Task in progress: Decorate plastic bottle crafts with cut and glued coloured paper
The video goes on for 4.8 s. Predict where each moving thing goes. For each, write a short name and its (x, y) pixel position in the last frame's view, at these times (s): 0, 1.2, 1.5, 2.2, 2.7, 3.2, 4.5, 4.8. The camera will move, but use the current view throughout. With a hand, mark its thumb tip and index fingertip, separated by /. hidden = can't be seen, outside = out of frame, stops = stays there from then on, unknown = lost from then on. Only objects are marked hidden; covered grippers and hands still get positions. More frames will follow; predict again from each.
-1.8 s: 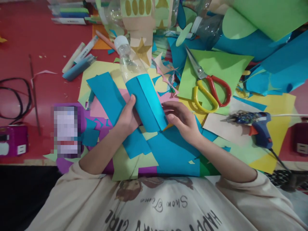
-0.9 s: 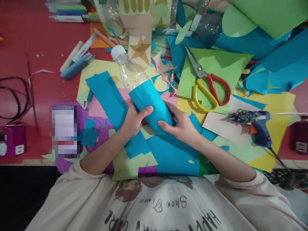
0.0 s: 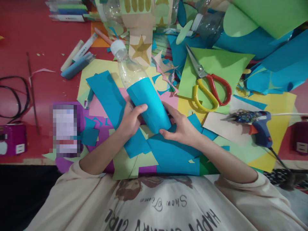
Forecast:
clear plastic bottle wrapped in blue paper: (143, 92) (148, 49) stops
blue paper strip: (113, 106) (123, 117) (126, 122) (131, 127) (145, 127) (156, 108) (160, 94) (164, 99)
left hand: (147, 104)/(141, 90) (120, 86)/(109, 77) (122, 89)/(113, 78) (126, 95)/(121, 90) (129, 95)/(127, 95) (143, 82)/(139, 81) (148, 84)/(157, 90) (157, 100)/(161, 93)
right hand: (157, 131)/(156, 102) (183, 100)/(178, 97) (178, 100)/(171, 100) (172, 105)/(169, 106) (171, 112)/(168, 108) (164, 116)/(160, 112) (165, 118)/(172, 122) (168, 110)/(174, 118)

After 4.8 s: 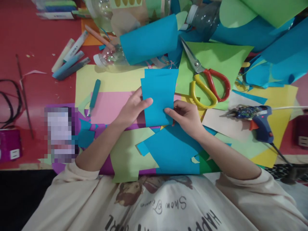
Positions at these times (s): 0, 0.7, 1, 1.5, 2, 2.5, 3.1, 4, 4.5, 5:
blue paper strip: (159, 98) (162, 120) (159, 123) (160, 124) (160, 124) (161, 124) (160, 124) (160, 131) (174, 104) (169, 91)
right hand: (164, 109)/(171, 117) (168, 106)/(171, 99) (165, 109)/(168, 102) (164, 108)/(166, 103) (165, 108)/(167, 105) (165, 107)/(167, 105) (165, 107)/(167, 105) (165, 109)/(167, 115) (198, 89)/(196, 97) (198, 87)/(198, 97)

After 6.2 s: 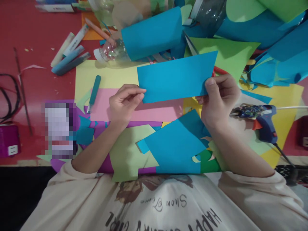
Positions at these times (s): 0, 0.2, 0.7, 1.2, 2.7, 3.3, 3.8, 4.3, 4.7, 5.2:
clear plastic bottle wrapped in blue paper: (142, 37) (142, 37) (142, 37) (142, 37) (142, 37) (142, 37) (137, 32) (119, 49) (102, 64) (102, 70)
blue paper strip: (176, 79) (175, 79) (175, 78) (175, 81) (166, 124) stops
left hand: (145, 95)/(146, 93) (144, 94)/(144, 90) (142, 95)/(141, 85) (143, 97)/(138, 75) (172, 151)/(185, 136) (172, 152)/(185, 136) unknown
right hand: (210, 79)/(207, 90) (208, 80)/(206, 91) (207, 80)/(205, 91) (208, 81)/(206, 91) (166, 91)/(170, 96) (169, 75)/(167, 81) (163, 41)/outside unknown

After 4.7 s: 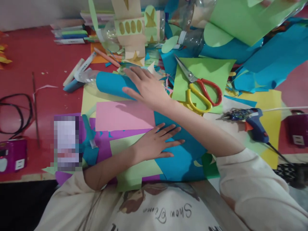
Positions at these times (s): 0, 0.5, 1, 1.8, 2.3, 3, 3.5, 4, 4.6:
white marker pen: hidden hidden hidden hidden hidden (196, 117) (190, 120) (184, 117) (178, 121)
black marker cap: hidden hidden hidden (173, 90) (176, 79) stops
left hand: (173, 156)/(183, 141) (174, 157)/(184, 141) (174, 157)/(184, 141) (175, 153)/(180, 133) (174, 151)/(181, 137) (174, 158)/(182, 142) stops
right hand: (126, 87)/(126, 73) (170, 84)/(167, 79) (164, 88)/(162, 90) (174, 95)/(170, 93) unknown

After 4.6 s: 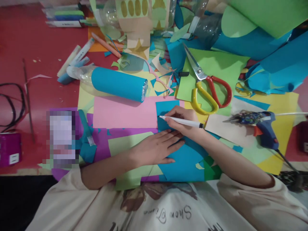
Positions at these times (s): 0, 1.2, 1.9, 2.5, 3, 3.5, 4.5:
white marker pen: (182, 121) (181, 120) (185, 117) (189, 115) (192, 114) (196, 113) (204, 112)
right hand: (164, 120)/(165, 120) (163, 117)/(164, 119) (166, 113)/(169, 115) (173, 111)/(175, 114) (175, 110)/(179, 114) (178, 109)/(183, 114) (184, 110)/(191, 117)

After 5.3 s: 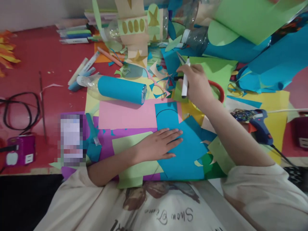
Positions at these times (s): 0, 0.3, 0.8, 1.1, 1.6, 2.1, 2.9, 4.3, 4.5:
white marker pen: (186, 78) (187, 84) (181, 121) (188, 110) (184, 114) (177, 124) (166, 114) (163, 73) (163, 73)
black marker cap: (178, 78) (175, 83) (157, 116) (153, 114) (154, 119) (154, 126) (141, 118) (148, 68) hidden
left hand: (175, 156)/(182, 140) (175, 145)/(175, 141) (157, 117)/(155, 115) (157, 117)/(156, 114) (161, 121)/(160, 118) (165, 127)/(161, 124) (154, 117)/(143, 119) (145, 47)/(145, 56) (151, 39)/(151, 40)
right hand: (180, 81)/(174, 75) (174, 88)/(174, 84) (166, 122)/(164, 110) (185, 102)/(174, 110) (174, 111)/(171, 116) (168, 126)/(169, 125) (178, 113)/(170, 111) (178, 108)/(176, 108) (177, 109)/(174, 109)

